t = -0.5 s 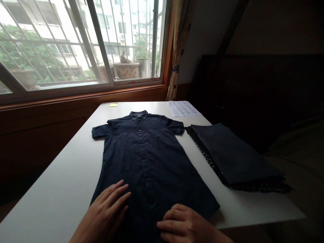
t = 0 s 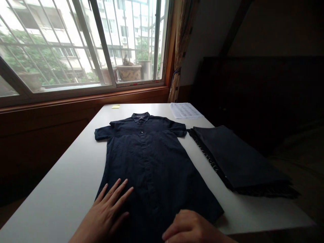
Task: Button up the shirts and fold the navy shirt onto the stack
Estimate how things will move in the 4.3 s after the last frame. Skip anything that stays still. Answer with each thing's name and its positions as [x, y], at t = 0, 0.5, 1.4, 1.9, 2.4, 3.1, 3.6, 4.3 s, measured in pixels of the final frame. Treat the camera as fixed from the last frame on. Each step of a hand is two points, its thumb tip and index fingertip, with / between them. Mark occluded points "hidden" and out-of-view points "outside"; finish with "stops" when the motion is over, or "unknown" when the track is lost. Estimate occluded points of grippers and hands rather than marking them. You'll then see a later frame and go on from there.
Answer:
navy short-sleeved button-up shirt: [146, 163] [146, 163] [144, 167] [144, 170] [144, 171] [143, 177] stops
left hand: [125, 209]/[132, 190] [96, 201]/[98, 181] unknown
right hand: outside/[166, 242] [197, 176]/[194, 163] [214, 205]/[209, 206] [229, 221]/[222, 220] [190, 170]/[187, 164] [196, 189]/[187, 176] [195, 150]/[194, 149] [194, 145]/[190, 142]

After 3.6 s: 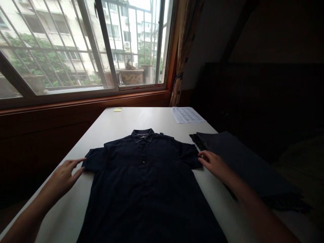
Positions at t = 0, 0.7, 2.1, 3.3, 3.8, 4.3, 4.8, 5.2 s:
navy short-sleeved button-up shirt: [145, 190] [144, 189] [143, 183] stops
left hand: [84, 169]/[84, 162] [77, 159]/[77, 150] [117, 138]/[116, 138] [110, 156]/[109, 146] [126, 147]/[126, 140] [129, 139]/[127, 133] [113, 137]/[111, 130] [132, 165]/[131, 153]
right hand: [200, 158]/[198, 158] [198, 154]/[194, 150] [163, 133]/[164, 133] [180, 151]/[181, 143] [157, 142]/[159, 135] [157, 137]/[161, 131] [175, 134]/[176, 128] [154, 159]/[157, 148]

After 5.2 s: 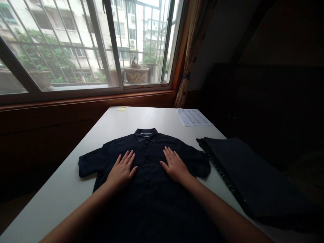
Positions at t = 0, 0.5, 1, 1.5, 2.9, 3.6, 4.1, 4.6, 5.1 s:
left hand: [137, 168]/[136, 155] [123, 170]/[121, 156] [104, 157]/[95, 152] [137, 151]/[135, 143] [143, 151]/[143, 142] [143, 151]/[143, 142] unknown
right hand: [161, 163]/[163, 151] [178, 164]/[180, 152] [186, 162]/[187, 151] [164, 152]/[165, 143] [179, 145]/[179, 139] [181, 145]/[179, 139] [181, 144]/[181, 139] [187, 148]/[188, 145] [203, 154]/[201, 152]

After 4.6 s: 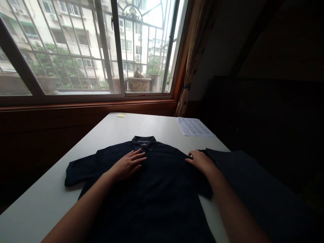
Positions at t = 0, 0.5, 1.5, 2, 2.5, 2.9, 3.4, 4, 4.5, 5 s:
left hand: [140, 166]/[147, 159] [142, 169]/[148, 164] [146, 176]/[153, 167] [146, 177]/[152, 166] [150, 175]/[155, 167] [163, 182]/[167, 176] [156, 170]/[163, 167] [150, 163]/[156, 161] [169, 198]/[178, 187] [164, 182]/[166, 170]
right hand: [187, 159]/[189, 156] [205, 167]/[203, 165] [170, 167]/[163, 151] [184, 164]/[186, 164] [186, 178]/[192, 180] [187, 178]/[193, 178] [182, 167]/[185, 168] [173, 162]/[173, 152] [172, 161]/[174, 151] [172, 179]/[174, 165]

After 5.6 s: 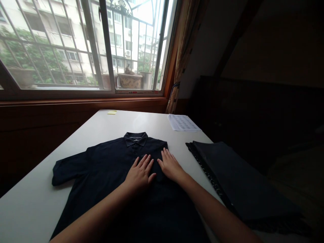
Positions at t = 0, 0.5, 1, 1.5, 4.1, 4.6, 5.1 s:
left hand: [156, 175]/[155, 160] [156, 175]/[154, 160] [155, 175]/[150, 159] [154, 173]/[149, 157] [51, 164]/[54, 161] [53, 165]/[54, 159] [61, 166]/[57, 158]
right hand: [159, 160]/[162, 151] [158, 146]/[162, 141] [148, 146]/[150, 139] unknown

